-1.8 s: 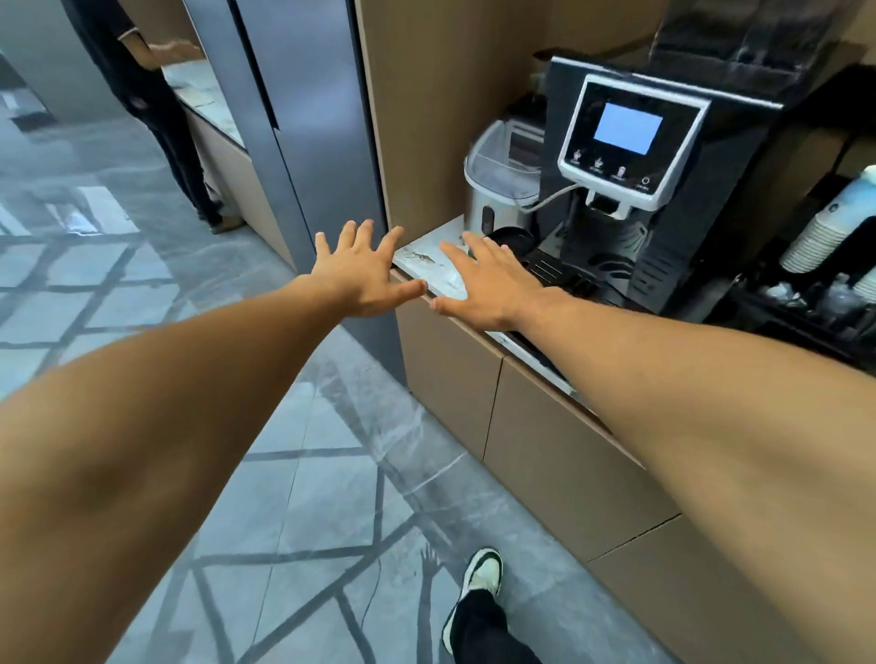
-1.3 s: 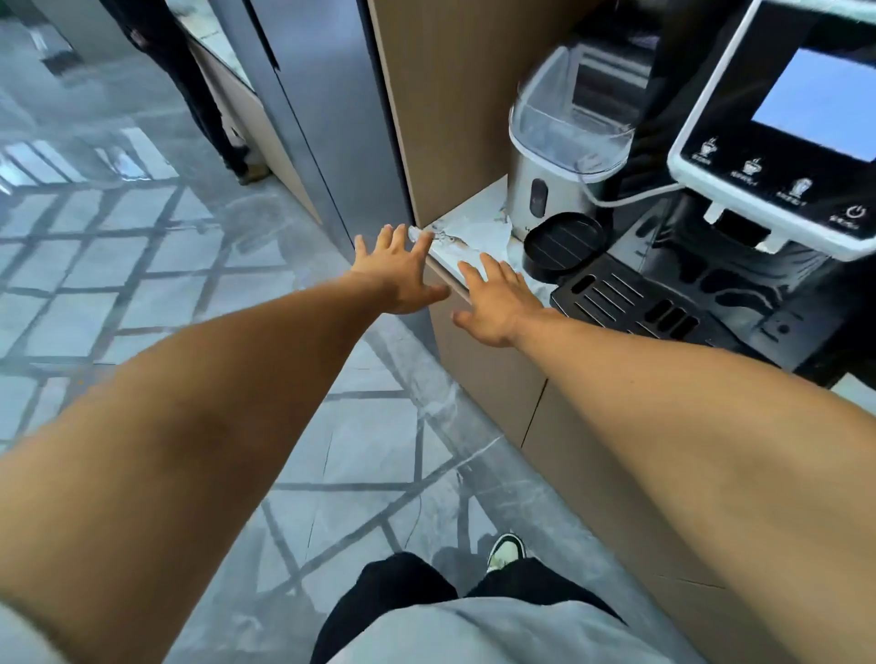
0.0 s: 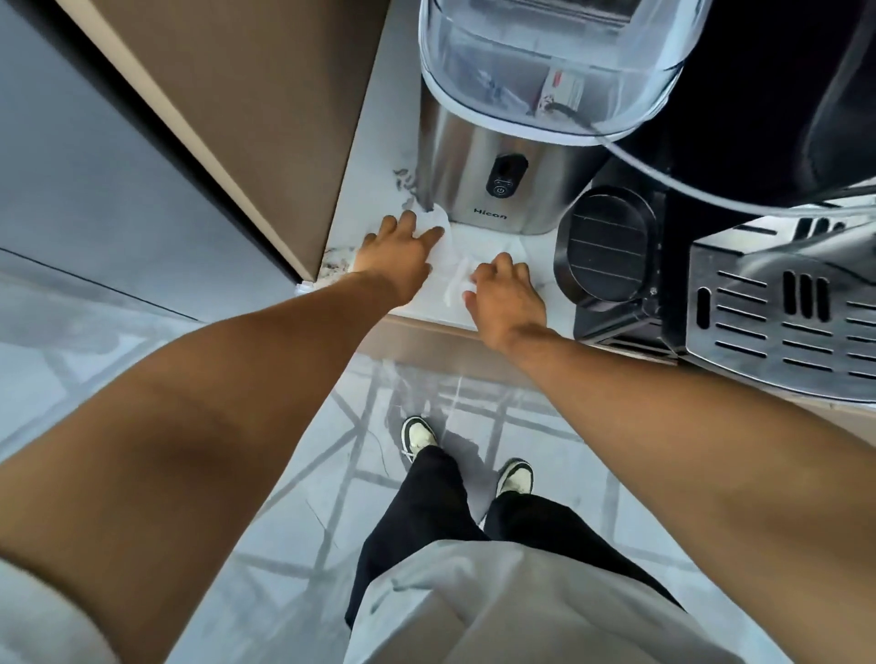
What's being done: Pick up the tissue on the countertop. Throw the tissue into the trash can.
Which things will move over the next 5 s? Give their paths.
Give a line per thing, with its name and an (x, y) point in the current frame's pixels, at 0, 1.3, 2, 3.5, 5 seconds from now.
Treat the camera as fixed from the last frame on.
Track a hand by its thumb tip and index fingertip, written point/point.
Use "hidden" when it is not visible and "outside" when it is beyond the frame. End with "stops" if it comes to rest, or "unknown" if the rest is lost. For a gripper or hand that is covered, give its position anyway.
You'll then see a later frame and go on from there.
crumpled white tissue: (454, 260) (610, 427) (841, 578) outside (798, 473)
left hand: (422, 263)/(432, 230) (608, 433)/(618, 430) outside outside (831, 470)/(826, 453)
right hand: (477, 288)/(484, 273) (686, 474)/(667, 456) outside outside (842, 475)/(842, 478)

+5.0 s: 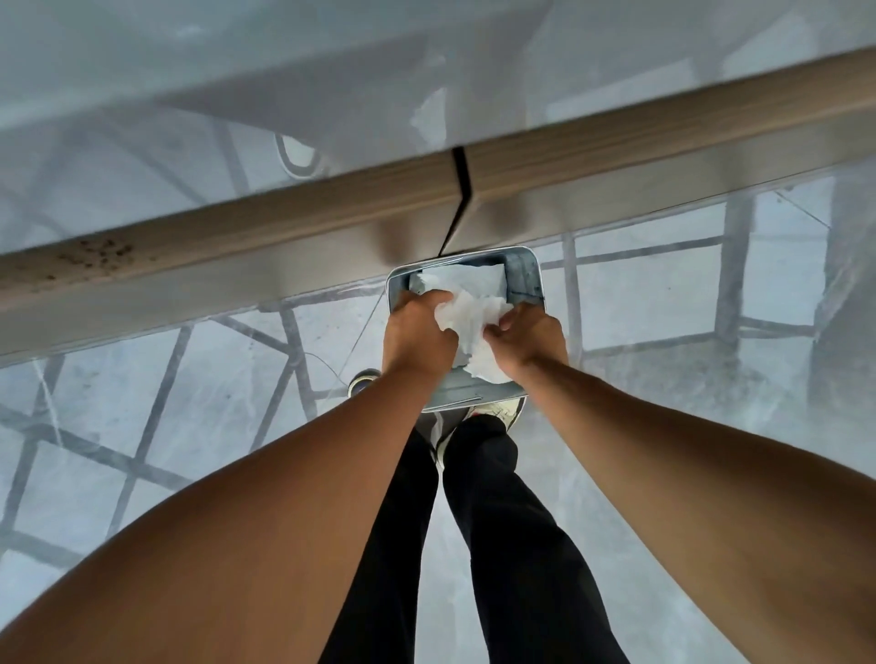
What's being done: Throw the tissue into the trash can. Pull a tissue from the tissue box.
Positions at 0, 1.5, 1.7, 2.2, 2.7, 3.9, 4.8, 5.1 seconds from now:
right hand: (491, 322)/(505, 321) outside/(646, 496) outside/(862, 500) unknown

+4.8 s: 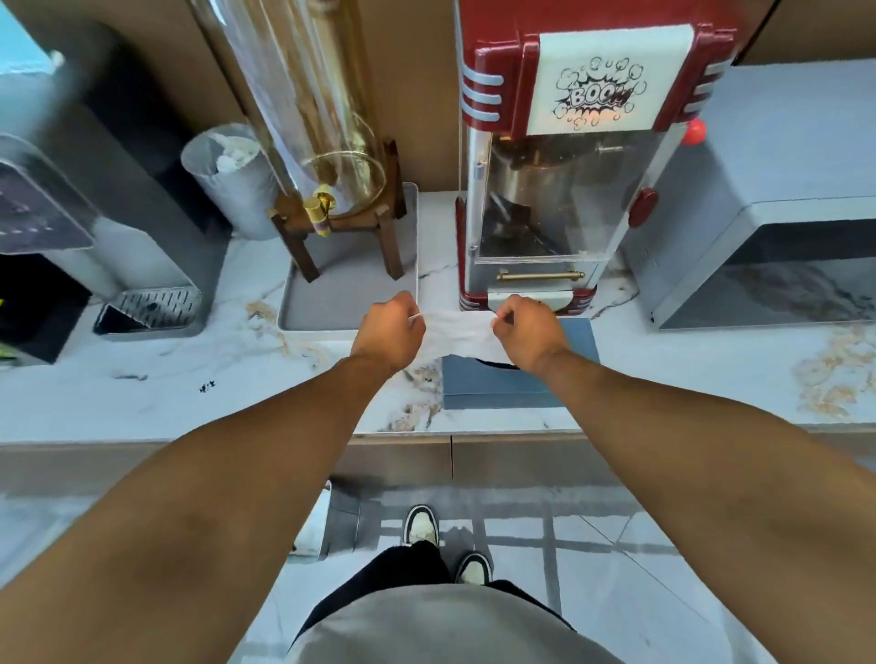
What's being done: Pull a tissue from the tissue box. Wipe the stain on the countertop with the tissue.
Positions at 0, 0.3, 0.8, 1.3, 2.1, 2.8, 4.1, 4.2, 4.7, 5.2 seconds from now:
flat white tissue sheet: (458, 335) (368, 354) (219, 374) (174, 367) (207, 359) (200, 359) (213, 358) (211, 360) (199, 385) (190, 399)
left hand: (412, 315)/(407, 318) (310, 339)/(318, 341) (146, 373)/(159, 373) (101, 359)/(118, 357) (159, 345)/(169, 348) (148, 369)/(160, 353) (144, 377)/(159, 349) stops
right hand: (495, 318)/(495, 322) (403, 332)/(407, 333) (245, 365)/(253, 364) (205, 351)/(208, 354) (233, 336)/(236, 339) (218, 346)/(229, 336) (218, 349)/(214, 346) (216, 351)/(211, 348) (204, 374)/(202, 373) (197, 388)/(196, 387)

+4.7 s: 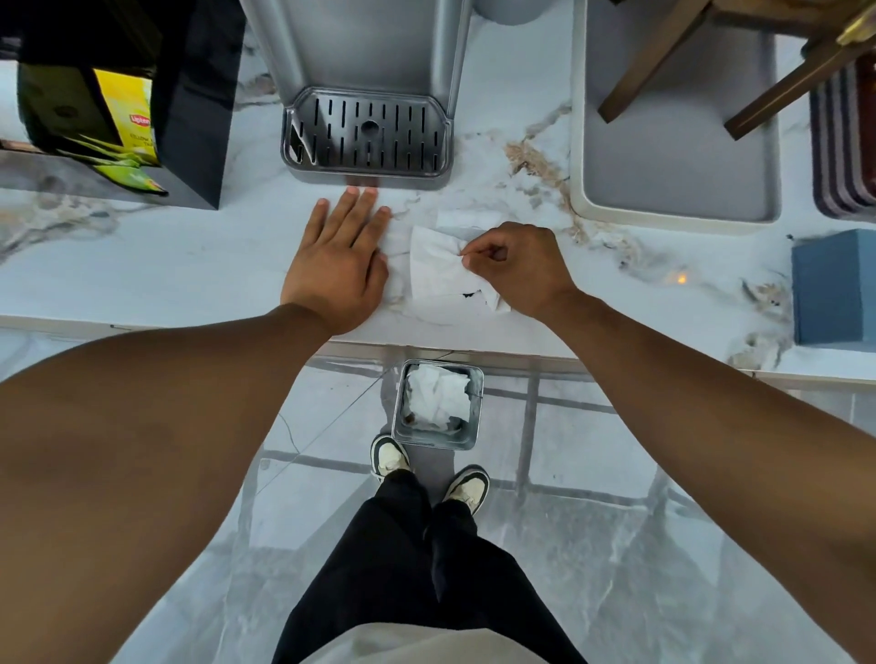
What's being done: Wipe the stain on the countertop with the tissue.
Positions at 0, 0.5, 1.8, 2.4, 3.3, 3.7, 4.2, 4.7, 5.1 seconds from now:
flat white tissue sheet: (445, 271) (439, 291) (456, 246) (457, 304) (459, 233) (454, 315) (439, 275) (436, 377) (455, 225)
right hand: (469, 258)/(463, 256) (467, 280)/(461, 278) (484, 239)/(478, 239) (489, 315)/(481, 320) (495, 244)/(487, 248) (484, 313)/(480, 317) (471, 269)/(463, 271) (463, 360)/(459, 360) (487, 227)/(483, 230)

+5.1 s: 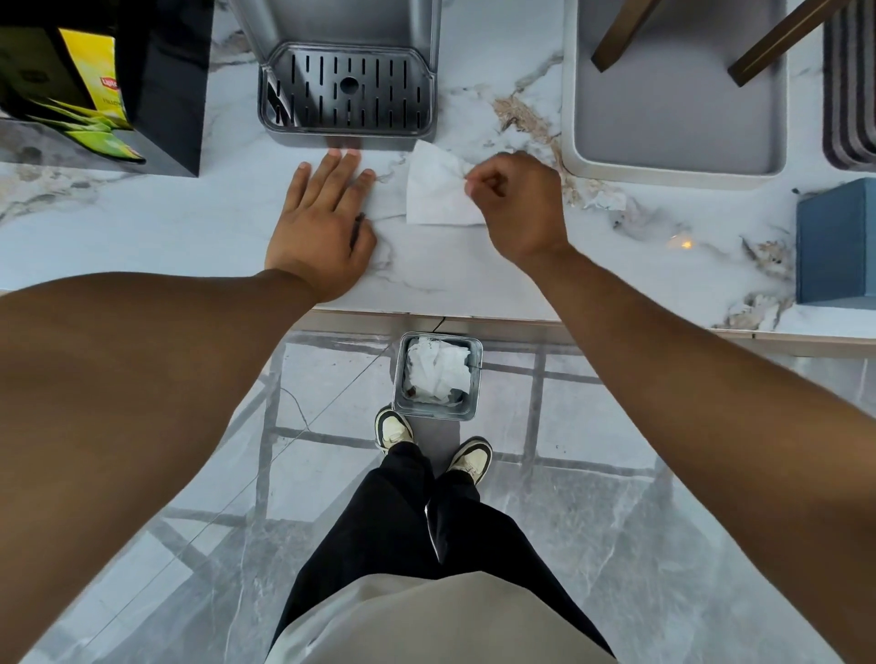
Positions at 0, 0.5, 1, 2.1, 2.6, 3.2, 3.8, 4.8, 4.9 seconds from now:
flat white tissue sheet: (441, 186) (408, 344) (393, 204) (441, 312) (426, 244) (436, 248) (446, 259) (436, 357) (441, 372)
left hand: (362, 220)/(361, 171) (362, 218)/(360, 169) (361, 219)/(359, 170) (363, 218)/(362, 170) (364, 219)/(361, 171) (364, 218)/(363, 173) (398, 252)/(385, 241) (368, 363)/(357, 335) (370, 379)/(358, 350)
right hand: (474, 187)/(470, 190) (434, 326)/(429, 325) (425, 217)/(413, 212) (477, 316)/(464, 309) (461, 239)/(451, 232) (506, 246)/(504, 220) (505, 263)/(515, 248) (499, 362)/(513, 345) (499, 372)/(511, 365)

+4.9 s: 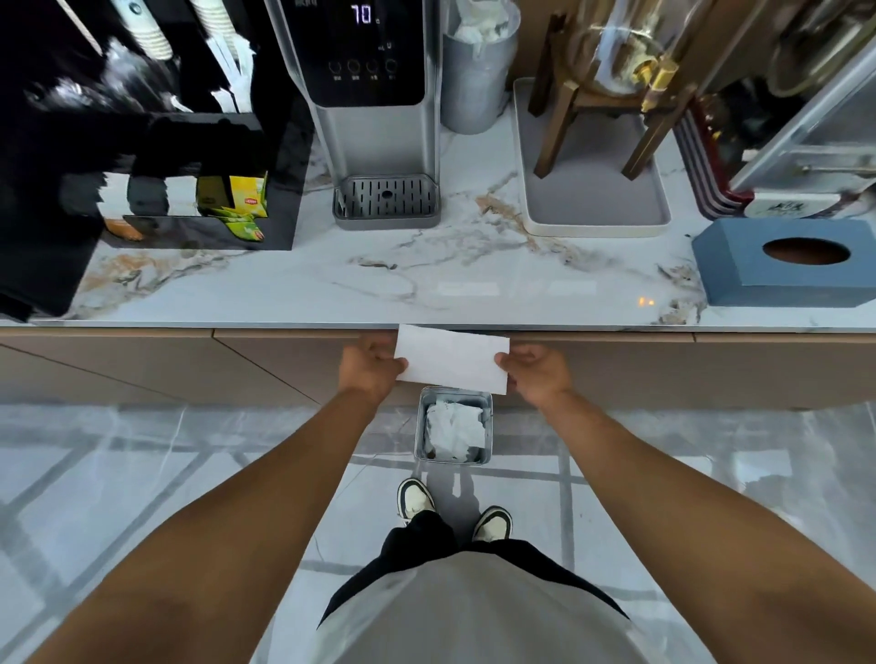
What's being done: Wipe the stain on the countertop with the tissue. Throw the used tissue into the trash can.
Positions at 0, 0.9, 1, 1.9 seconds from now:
flat white tissue sheet: (453, 359) (468, 429) (465, 429) (455, 415)
left hand: (403, 365)/(393, 348) (426, 438)/(427, 434) (423, 435)/(426, 431) (422, 415)/(431, 418)
right hand: (495, 357)/(504, 354) (503, 425)/(507, 422) (497, 423)/(500, 422) (481, 411)/(480, 414)

